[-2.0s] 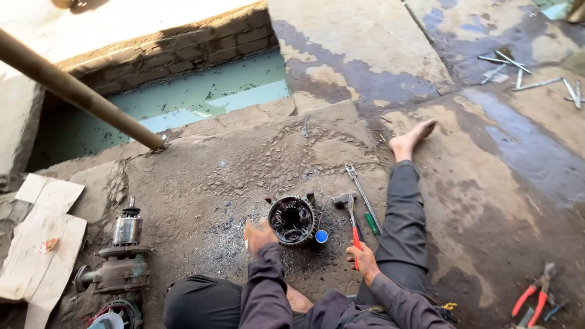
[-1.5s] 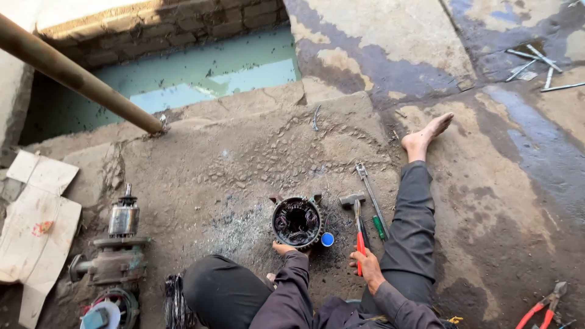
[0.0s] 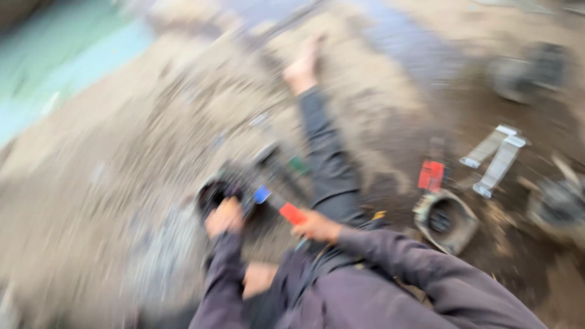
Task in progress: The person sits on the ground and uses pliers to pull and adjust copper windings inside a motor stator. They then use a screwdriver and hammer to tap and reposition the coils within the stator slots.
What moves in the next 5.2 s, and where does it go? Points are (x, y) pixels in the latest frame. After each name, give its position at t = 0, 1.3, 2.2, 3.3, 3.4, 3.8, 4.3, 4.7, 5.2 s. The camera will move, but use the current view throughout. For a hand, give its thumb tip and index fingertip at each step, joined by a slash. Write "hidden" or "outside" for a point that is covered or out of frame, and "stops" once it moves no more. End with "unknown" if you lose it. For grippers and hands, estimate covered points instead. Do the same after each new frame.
red-handled pliers: (289, 211) (277, 217) (225, 231) (234, 228) (235, 228) (233, 227) (260, 203) (235, 228) (235, 228)
green-handled screwdriver: (297, 162) (297, 162) (297, 162) (297, 162) (297, 162) (297, 162) (297, 162) (297, 162) (282, 175)
left hand: (237, 206)/(236, 207) (224, 207)/(217, 202) (229, 208)/(231, 207) (227, 210)/(221, 208) (228, 209)/(224, 209) (229, 213)/(229, 205) (228, 213)/(228, 207) (226, 213)/(219, 206) (228, 233)/(222, 227)
right hand: (293, 232)/(293, 223) (288, 238)/(286, 228) (275, 229)/(269, 222) (275, 232)/(269, 221) (274, 231)/(268, 221) (273, 231)/(266, 225) (302, 199)/(298, 210) (284, 197)/(287, 192) (272, 161)/(274, 144)

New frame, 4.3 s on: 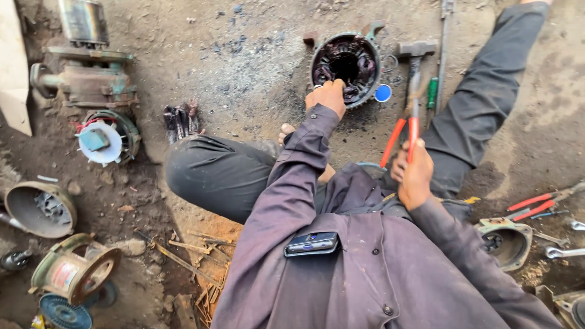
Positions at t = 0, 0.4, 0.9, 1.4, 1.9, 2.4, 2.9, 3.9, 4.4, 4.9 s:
red-handled pliers: (406, 123) (356, 124) stops
green-handled screwdriver: (431, 102) (431, 102) (419, 107) (403, 113) (371, 133) (374, 134) (357, 118) (350, 117) stops
black-handled hammer: (414, 75) (414, 75) (414, 75) (414, 75) (414, 75) (414, 75) (414, 75) (412, 81) (435, 104) (382, 108)
left hand: (337, 94)/(341, 86) (338, 93)/(336, 80) (335, 118)/(331, 107) (378, 132)/(383, 132) (379, 137)/(378, 140) (380, 142)/(376, 141) (368, 136)/(360, 131) (365, 124)/(366, 127) (363, 130)/(365, 139) (366, 130)/(366, 143)
right hand: (421, 143)/(406, 148) (396, 121)/(402, 118) (421, 74)/(445, 56) (444, 122)/(437, 118) (389, 163)/(383, 158) (388, 157)/(382, 156) (369, 149)/(366, 144) (401, 74)/(390, 87) (423, 137)/(426, 145) (385, 136)/(391, 147)

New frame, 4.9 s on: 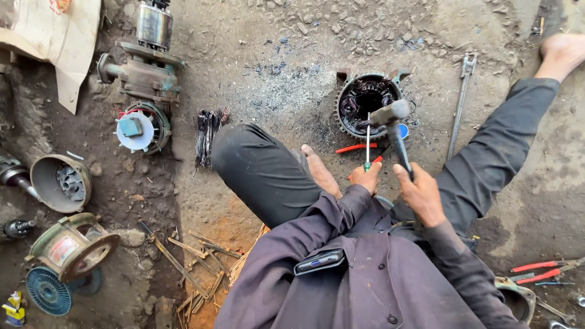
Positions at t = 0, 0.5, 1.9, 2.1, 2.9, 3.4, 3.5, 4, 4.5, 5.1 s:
green-handled screwdriver: (367, 149) (369, 149) (370, 151) (370, 153) (369, 158) (368, 160) (368, 159) (365, 161) (370, 156) (372, 157)
black-handled hammer: (399, 142) (383, 126) (399, 130) (387, 128) (390, 131) (419, 132) (427, 125) (413, 133) (401, 137) (402, 124)
left hand: (379, 162)/(377, 175) (382, 162)/(380, 176) (382, 164)/(380, 176) (381, 168)/(380, 181) (377, 175)/(374, 189) (378, 179)/(371, 188) (377, 178)/(371, 187) (376, 181)/(370, 186) (383, 170)/(380, 185) (383, 170)/(376, 180)
right hand: (398, 167)/(402, 179) (390, 153)/(399, 158) (398, 157)/(405, 162) (390, 153)/(398, 157) (392, 153)/(400, 159) (425, 149)/(424, 163) (429, 145)/(427, 159) (414, 153)/(413, 166) (404, 151)/(405, 163) (406, 139)/(403, 152)

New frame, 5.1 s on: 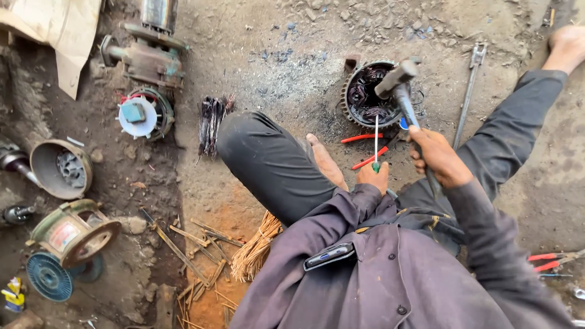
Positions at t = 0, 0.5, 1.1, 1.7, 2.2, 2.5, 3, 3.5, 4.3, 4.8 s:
green-handled screwdriver: (377, 149) (372, 123) (361, 107) (352, 100) stops
black-handled hammer: (409, 115) (464, 150) (452, 160) (443, 165) (409, 131) (420, 125) (417, 125) (418, 130) (422, 114) (420, 116)
left hand: (388, 162)/(380, 172) (358, 136)/(351, 141) (353, 106)/(341, 115) (337, 88)/(328, 98) (337, 89)/(330, 100) stops
right hand: (413, 130)/(409, 143) (465, 167)/(458, 180) (454, 175)/(449, 187) (445, 180)/(440, 192) (413, 138)/(401, 156) (421, 140)/(406, 155) (416, 139)/(405, 152) (419, 139)/(405, 153) (419, 140)/(431, 139) (417, 141)/(429, 145)

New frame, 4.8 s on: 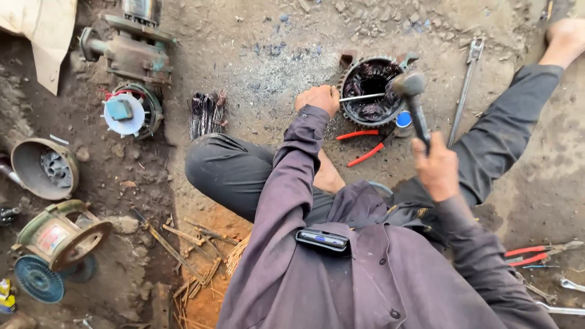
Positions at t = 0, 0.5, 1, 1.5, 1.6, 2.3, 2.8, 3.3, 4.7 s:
green-handled screwdriver: (351, 99) (349, 101) (351, 99) (345, 91) (345, 95) (348, 99) (348, 100) (349, 103) (327, 97)
black-handled hammer: (417, 115) (401, 125) (421, 121) (419, 125) (435, 123) (418, 137) (434, 118) (442, 127) (390, 129)
left hand: (335, 87)/(329, 98) (335, 89)/(328, 100) (336, 85)/(330, 94) (330, 82)/(324, 89) (329, 84)/(323, 92) (334, 89)/(327, 99) (335, 88)/(327, 97) (334, 94)/(326, 105) (321, 86)/(313, 92)
right hand: (414, 140)/(425, 144) (406, 138)/(396, 154) (423, 134)/(410, 147) (420, 139)/(408, 153) (438, 141)/(422, 153) (423, 154)/(411, 167) (430, 136)/(414, 148) (441, 148)/(429, 158) (396, 140)/(384, 156)

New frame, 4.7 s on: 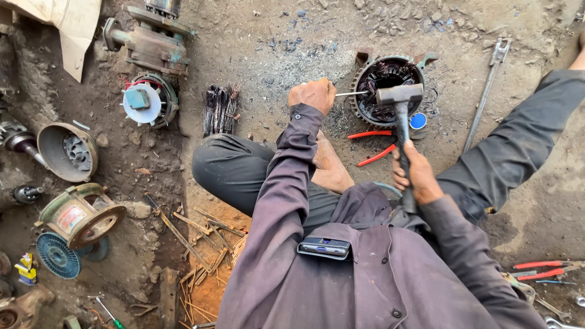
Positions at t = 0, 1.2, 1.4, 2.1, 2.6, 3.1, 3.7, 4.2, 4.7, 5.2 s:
black-handled hammer: (403, 131) (399, 130) (417, 125) (381, 123) (399, 116) (416, 119) (409, 127) (388, 128) (391, 131) (418, 122)
right hand: (409, 142)/(396, 158) (404, 141)/(390, 156) (409, 144)/(404, 153) (379, 142)/(390, 146) (396, 142)/(407, 146) (411, 143)/(417, 153) (404, 141)/(391, 154) (392, 138)/(381, 153) (394, 144)/(383, 157) (415, 140)/(408, 151)

